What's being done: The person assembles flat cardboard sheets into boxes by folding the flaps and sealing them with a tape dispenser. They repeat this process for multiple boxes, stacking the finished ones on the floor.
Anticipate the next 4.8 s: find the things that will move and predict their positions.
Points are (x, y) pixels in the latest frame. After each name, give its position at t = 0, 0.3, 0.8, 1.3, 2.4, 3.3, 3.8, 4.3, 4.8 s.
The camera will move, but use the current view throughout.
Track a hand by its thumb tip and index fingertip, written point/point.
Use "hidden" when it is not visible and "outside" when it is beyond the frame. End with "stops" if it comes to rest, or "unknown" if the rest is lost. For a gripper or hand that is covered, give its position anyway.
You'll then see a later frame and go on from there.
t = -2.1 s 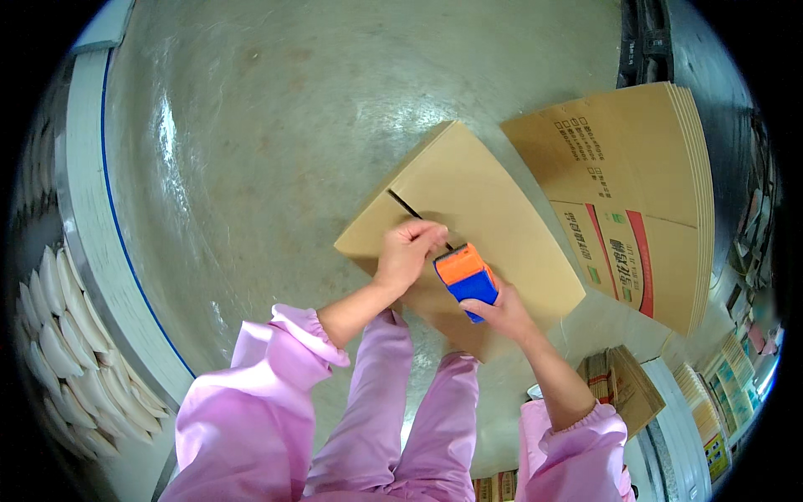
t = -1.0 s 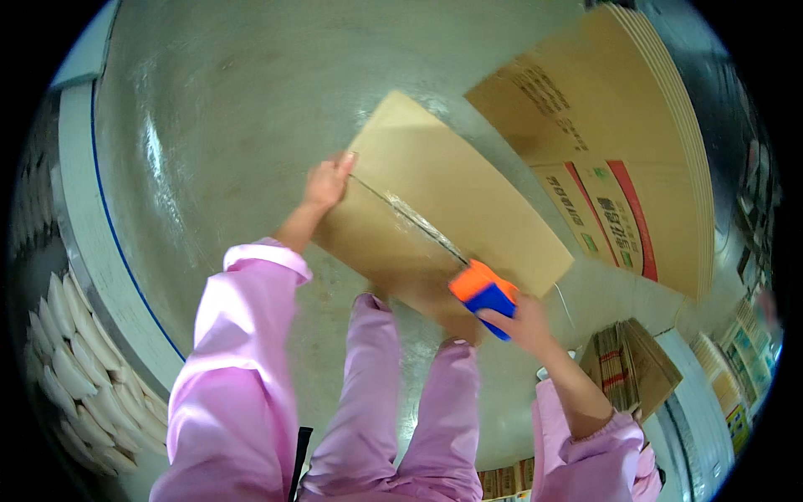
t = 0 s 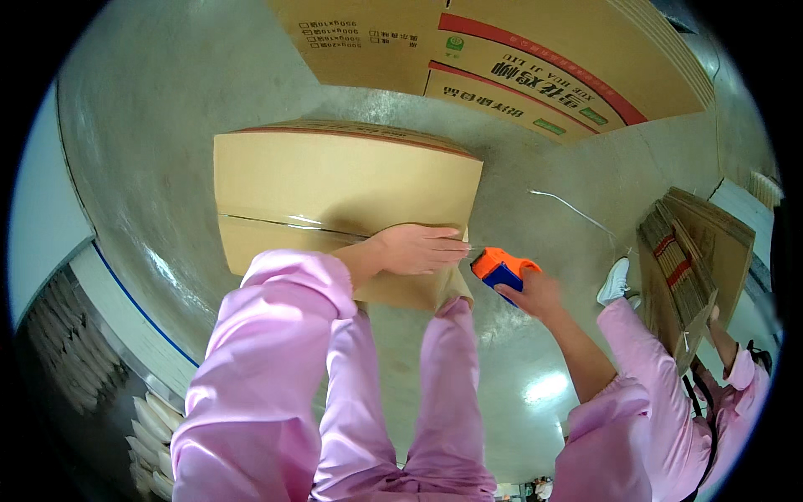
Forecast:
orange and blue tape dispenser: (502, 270) (517, 285) (515, 284) (514, 285) (472, 212) hidden (454, 18) (606, 65) (515, 165)
printed cardboard box: (345, 211) (346, 209) (343, 209) (341, 204) (350, 209) (146, 30) outside stops
printed cardboard box: (483, 56) (483, 56) (483, 56) (483, 56) (483, 56) (483, 56) (494, 59) (435, 141) (349, 176)
left hand: (431, 270)/(463, 258) (421, 279)/(461, 262) (437, 267)/(472, 238) (429, 271)/(463, 262) (210, 218)/(218, 224) (71, 152)/(86, 150) outside (240, 134)/(237, 131) (173, 175)/(165, 173)
right hand: (499, 293)/(524, 285) (516, 307)/(535, 295) (515, 302)/(537, 291) (512, 304)/(533, 297) (451, 228)/(460, 237) unknown

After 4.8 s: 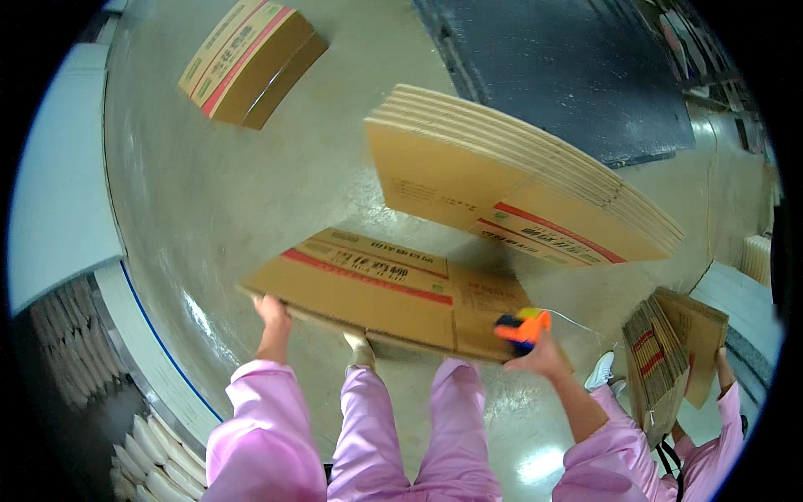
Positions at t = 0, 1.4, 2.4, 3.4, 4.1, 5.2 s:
orange and blue tape dispenser: (523, 329) (354, 292) (269, 227) (320, 295) (295, 326) (362, 343)
printed cardboard box: (401, 295) (381, 306) (389, 301) (376, 290) (390, 286) (384, 286)
left hand: (275, 283)/(262, 276) (268, 387)/(297, 362) (264, 376)/(284, 364) (265, 296)/(240, 292) (269, 314)/(275, 313) (259, 287)/(247, 283)
right hand: (507, 368)/(523, 322) (358, 312)/(358, 295) (269, 263)/(285, 248) (315, 320)/(320, 314) (292, 344)/(309, 335) (356, 360)/(380, 348)

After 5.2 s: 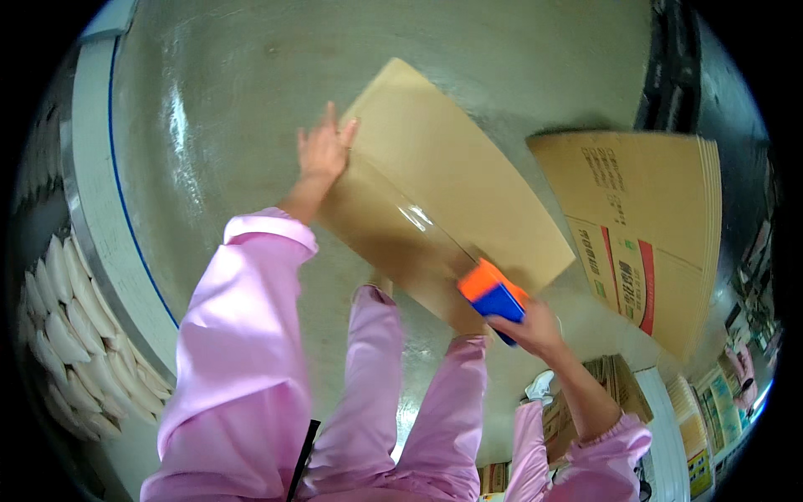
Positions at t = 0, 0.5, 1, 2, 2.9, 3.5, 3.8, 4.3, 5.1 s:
orange and blue tape dispenser: (494, 296) (538, 325) (540, 339) (543, 307) hidden hidden (674, 25) (691, 58) outside
printed cardboard box: (439, 201) (421, 203) (426, 194) (433, 195) hidden hidden hidden hidden hidden
left hand: (356, 122)/(327, 104) (471, 240)/(484, 209) (488, 324)/(522, 312) (292, 128)/(300, 136) unknown
right hand: (489, 320)/(508, 311) (536, 344)/(544, 335) (536, 355)/(545, 352) (535, 290)/(532, 281) unknown

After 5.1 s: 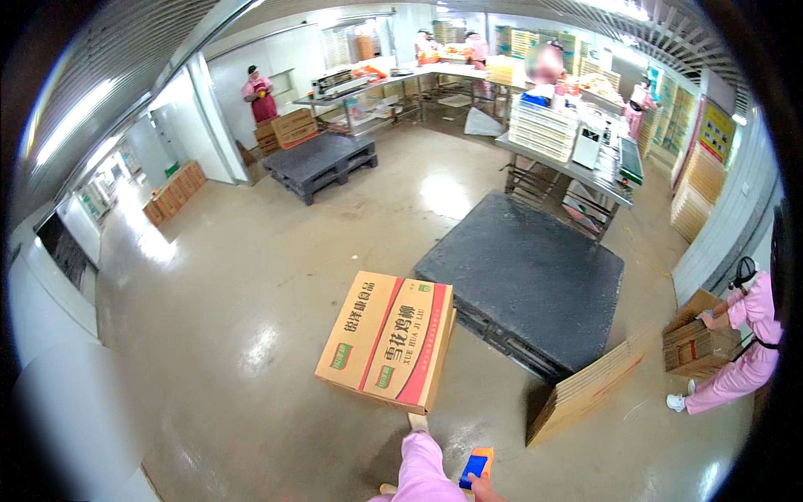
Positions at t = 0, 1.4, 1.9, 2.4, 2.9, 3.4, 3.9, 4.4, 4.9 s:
orange and blue tape dispenser: (477, 468) (597, 442) (643, 408) (634, 408) (614, 453) (573, 439) (535, 475) (528, 471) (490, 462)
printed cardboard box: (590, 393) (590, 393) (593, 393) (574, 456) (540, 489) outside (523, 493) (526, 489) (512, 490)
left hand: (298, 467)/(296, 462) (545, 433)/(542, 438) (567, 400)/(553, 416) outside outside outside outside outside outside
right hand: (469, 465)/(476, 461) (587, 453)/(589, 448) (638, 421)/(637, 416) (641, 415)/(635, 406) (625, 465)/(614, 447) (573, 455)/(576, 440) (539, 480)/(536, 471) (536, 477)/(532, 469) (503, 468)/(505, 457)

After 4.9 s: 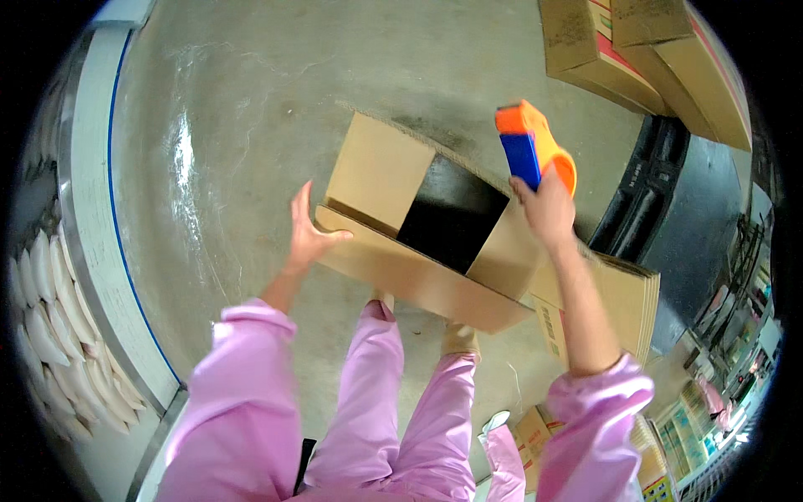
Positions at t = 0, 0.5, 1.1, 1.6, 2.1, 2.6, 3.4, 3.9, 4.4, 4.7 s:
orange and blue tape dispenser: (533, 148) (477, 239) (438, 267) (437, 265) (411, 247) (395, 233) (537, 324) (532, 326) (509, 302) (529, 288)
printed cardboard box: (433, 226) (428, 234) (422, 229) (421, 233) (428, 231) (434, 233) (436, 249) (428, 232) (424, 224) (423, 212)
left hand: (352, 228)/(332, 189) (357, 196)/(328, 185) (376, 210)/(362, 193) (407, 232)/(418, 237) (319, 182)/(325, 182) (351, 183)/(338, 180) (475, 250)/(485, 222) (497, 323)/(524, 311) (486, 234)/(488, 206) (336, 154)/(325, 156)
right hand: (524, 180)/(544, 182) (450, 262)/(470, 251) (438, 291)/(448, 281) (438, 292)/(447, 280) (411, 269)/(428, 265) (392, 254)/(424, 258) (535, 341)/(542, 334) (528, 339)/(537, 338) (504, 300)/(502, 309) (522, 282)/(512, 295)

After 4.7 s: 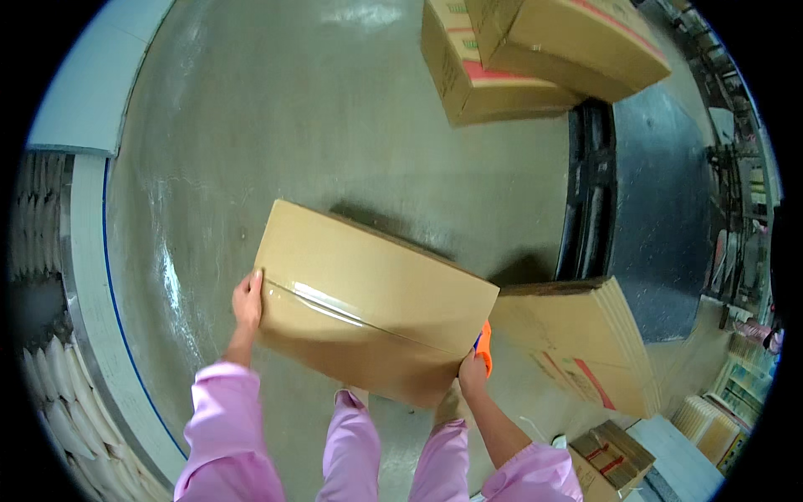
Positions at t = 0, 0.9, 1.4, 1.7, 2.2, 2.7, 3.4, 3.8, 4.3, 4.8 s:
orange and blue tape dispenser: (483, 348) (483, 330) (529, 433) (601, 439) (578, 405) (464, 425) (505, 425) (537, 372) (445, 331) (427, 344)
printed cardboard box: (374, 301) (342, 73) stops
printed cardboard box: (571, 345) (571, 345) (577, 354) (556, 385) (521, 387) (368, 338) (363, 332) (379, 361) (388, 348) (383, 325)
left hand: (258, 275)/(257, 276) (383, 235)/(369, 220) (585, 314)/(549, 304) (543, 365)/(522, 350) (495, 394)/(485, 392) (243, 280)/(251, 274) (283, 299)/(263, 272) (235, 346)/(229, 297) (362, 367)/(354, 317) (294, 361)/(303, 345)
right hand: (472, 345)/(469, 359) (472, 353)/(467, 343) (512, 457)/(512, 444) (581, 453)/(589, 436) (565, 424)/(581, 407) (454, 467)/(472, 420) (493, 439)/(507, 420) (494, 390)/(528, 388) (433, 346)/(445, 334) (424, 352)/(433, 327)

